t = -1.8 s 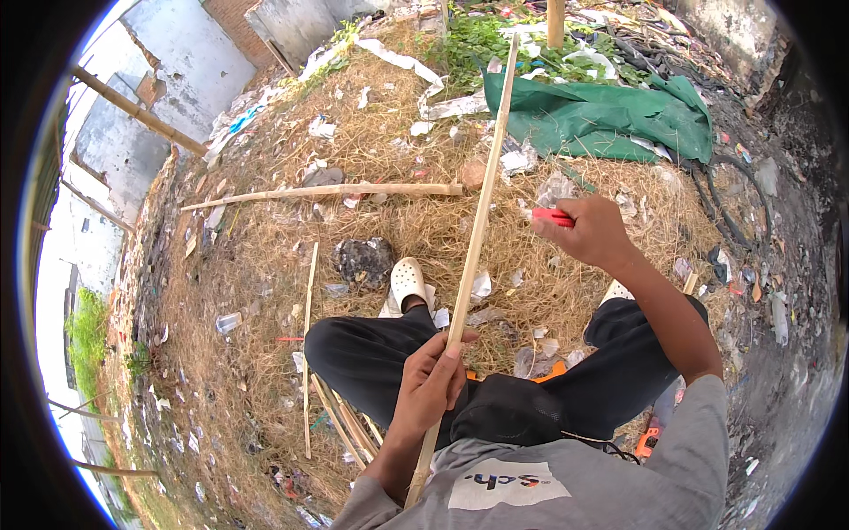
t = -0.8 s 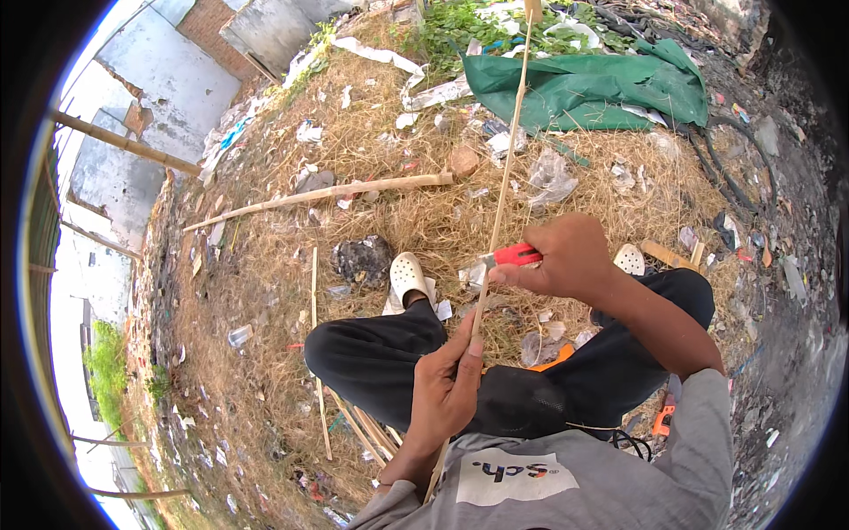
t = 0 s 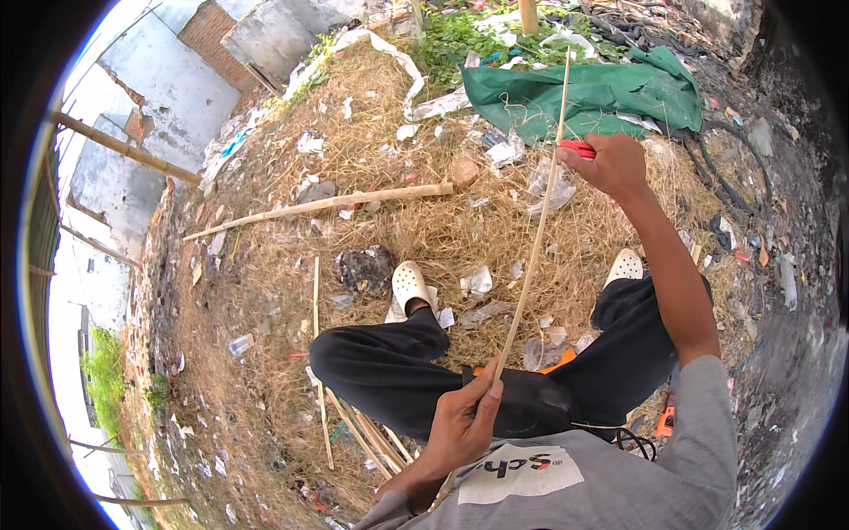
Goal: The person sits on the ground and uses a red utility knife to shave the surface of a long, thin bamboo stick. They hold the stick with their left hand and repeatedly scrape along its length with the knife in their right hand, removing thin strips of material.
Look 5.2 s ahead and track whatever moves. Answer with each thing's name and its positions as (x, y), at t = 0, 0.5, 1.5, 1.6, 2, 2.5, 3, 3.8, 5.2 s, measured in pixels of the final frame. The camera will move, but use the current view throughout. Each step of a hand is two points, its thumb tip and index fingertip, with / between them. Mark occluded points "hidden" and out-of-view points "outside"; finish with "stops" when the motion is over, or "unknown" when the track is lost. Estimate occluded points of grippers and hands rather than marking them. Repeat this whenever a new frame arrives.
long thin bamboo strip: (533, 265) (490, 272) (503, 263) (504, 261) (506, 263) (498, 265) (487, 263) (521, 268) (499, 257)
red utility knife: (577, 150) (545, 207) (540, 210) (543, 201) (544, 206) (522, 265) (511, 278) (568, 164) (527, 250)
left hand: (498, 389)/(497, 362) (473, 359)/(475, 332) (483, 360)/(477, 328) (483, 361)/(478, 330) (482, 368)/(478, 338) (481, 368)/(475, 337) (475, 356)/(469, 325) (486, 393)/(484, 364) (491, 329)/(488, 302)
right hand: (557, 155)/(593, 159) (527, 212)/(564, 218) (515, 231)/(555, 224) (516, 230)/(556, 224) (516, 234)/(555, 230) (505, 278)/(544, 264) (494, 294)/(539, 265) (541, 175)/(577, 175) (506, 283)/(552, 261)

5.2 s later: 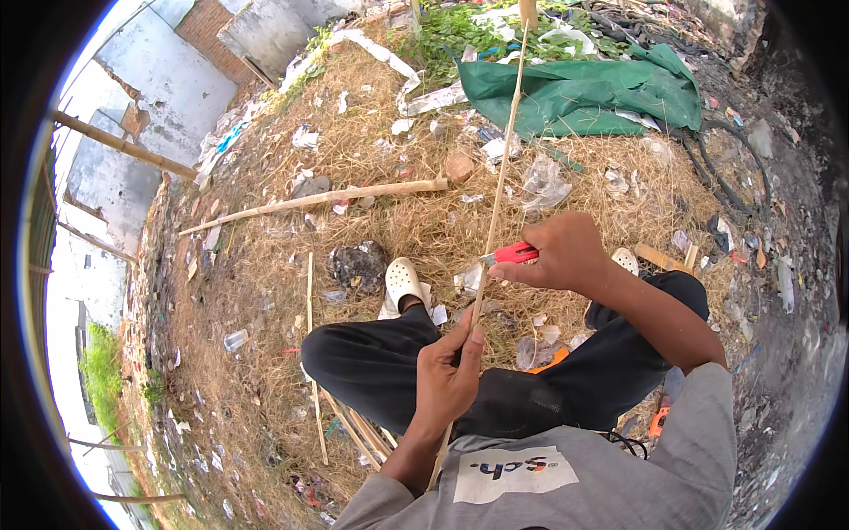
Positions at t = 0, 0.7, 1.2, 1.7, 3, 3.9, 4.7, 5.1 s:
long thin bamboo strip: (487, 260) (508, 265) (562, 301) (473, 260) (517, 273) (529, 277) (481, 256) (478, 253)
red utility knife: (516, 253) (548, 186) (661, 119) (515, 285) (574, 167) (594, 151) (508, 278) (500, 290)
left hand: (478, 334)/(476, 305) (490, 363)/(488, 334) (482, 429)/(490, 406) (456, 338)/(477, 333) (485, 373)/(504, 368) (482, 395)/(500, 401) (469, 367)/(479, 369) (467, 360)/(473, 358)
right hand: (494, 286)/(542, 264) (528, 194)/(570, 192) (638, 95)/(654, 137) (498, 307)/(540, 280) (551, 164)/(581, 179) (563, 140)/(573, 158) (488, 315)/(539, 283) (484, 322)/(534, 286)

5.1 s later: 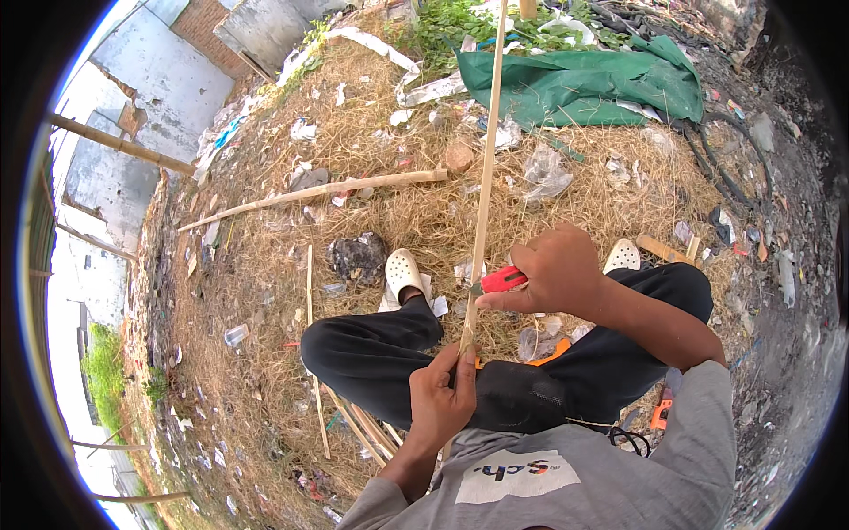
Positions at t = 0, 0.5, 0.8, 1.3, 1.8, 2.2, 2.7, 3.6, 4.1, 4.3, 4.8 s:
long thin bamboo strip: (480, 241) (482, 250) (490, 246) (493, 247) (502, 241) (504, 245) (500, 249) (496, 247) (503, 261) stops
red utility knife: (503, 280) (505, 272) (506, 276) (515, 264) (521, 262) (539, 208) (524, 251) (525, 221) (528, 239) (536, 208) (529, 244)
left hand: (470, 351)/(476, 349) (469, 351)/(472, 342) (475, 355)/(476, 342) (477, 367)/(479, 350) (481, 377)/(485, 364) (479, 391)/(484, 379) (471, 393)/(478, 384) (472, 389)/(476, 375) (475, 403)/(481, 391) (471, 400)/(475, 387) (463, 400)/(467, 387)
right hand: (488, 312)/(538, 275) (487, 306)/(540, 272) (492, 296)/(546, 267) (496, 301)/(547, 268) (504, 280)/(556, 257) (520, 224)/(570, 210) (504, 273)/(555, 251) (505, 245)/(555, 224) (509, 255)/(556, 238) (510, 232)/(560, 224) (509, 255)/(557, 240)

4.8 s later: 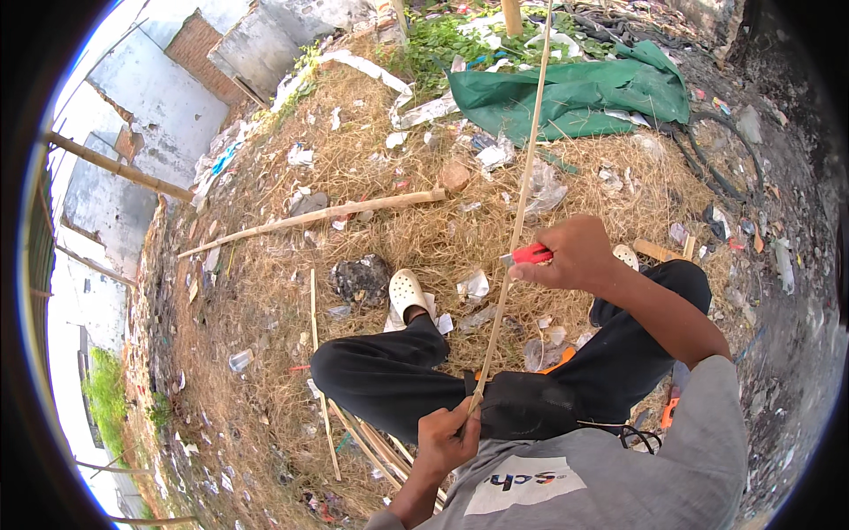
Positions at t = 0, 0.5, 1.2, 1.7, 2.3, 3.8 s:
long thin bamboo strip: (508, 274) (533, 277) (519, 279) (524, 276) (535, 282) (500, 229)
red utility knife: (532, 254) (571, 156) (557, 189) (560, 186) (589, 130) (537, 270)
left hand: (475, 410)/(479, 397) (482, 425)/(487, 412) (474, 424)/(478, 411) (472, 434)/(476, 419) (467, 459)/(470, 446) (507, 307)/(516, 315)
right hand: (514, 266)/(558, 249) (540, 181)/(579, 185) (529, 216)/(570, 212) (541, 195)/(580, 191) (573, 126)/(603, 137) (522, 295)/(561, 268)

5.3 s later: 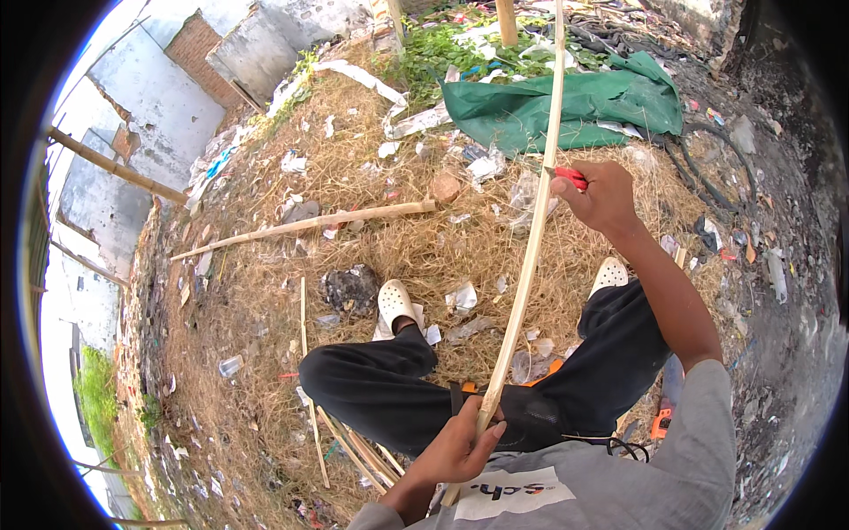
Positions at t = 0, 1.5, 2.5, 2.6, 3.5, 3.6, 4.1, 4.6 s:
long thin bamboo strip: (531, 262) (478, 238) (494, 244) (494, 244) (507, 271) (512, 274) (506, 265) (484, 247)
red utility knife: (570, 178) (512, 301) (523, 261) (522, 262) (548, 197) (556, 176) (537, 244) (505, 289)
left hand: (502, 427)/(494, 417) (485, 331)/(476, 313) (491, 352)/(480, 324) (490, 353)/(480, 324) (483, 408)/(475, 383) (487, 416)/(481, 391) (481, 389)/(476, 366) (480, 344)/(468, 316)
right hand: (546, 183)/(578, 186) (499, 318)/(538, 287) (505, 290)/(549, 255) (505, 290)/(549, 254) (524, 206)/(566, 201) (531, 178)/(571, 188) (514, 265)/(553, 250) (492, 317)/(538, 280)

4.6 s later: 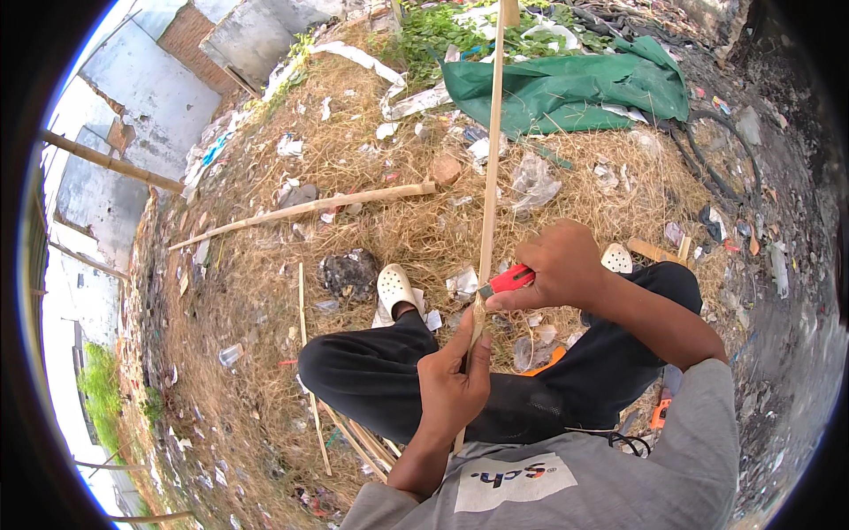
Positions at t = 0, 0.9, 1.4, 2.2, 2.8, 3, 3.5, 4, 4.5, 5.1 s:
long thin bamboo strip: (488, 236) (481, 238) (483, 235) (483, 239) (485, 240) (484, 241) (485, 241) (512, 251) (481, 241) (489, 240)
red utility knife: (511, 280) (501, 287) (499, 268) (500, 274) (501, 285) (503, 270) (503, 269) (548, 165) (496, 299) (512, 256)
left hand: (484, 338)/(471, 308) (472, 335)/(464, 306) (468, 329)/(465, 300) (474, 335)/(468, 305) (476, 340)/(467, 311) (475, 340)/(468, 312) (474, 347)/(466, 318) (483, 375)/(479, 345) (468, 352)/(459, 325) (474, 355)/(466, 325)
right hand: (496, 310)/(545, 271) (487, 314)/(535, 280) (483, 298)/(532, 269) (486, 300)/(532, 272) (483, 309)/(527, 286) (488, 282)/(533, 259) (487, 298)/(534, 266) (518, 175)/(567, 183) (483, 324)/(526, 296) (492, 278)/(543, 255)

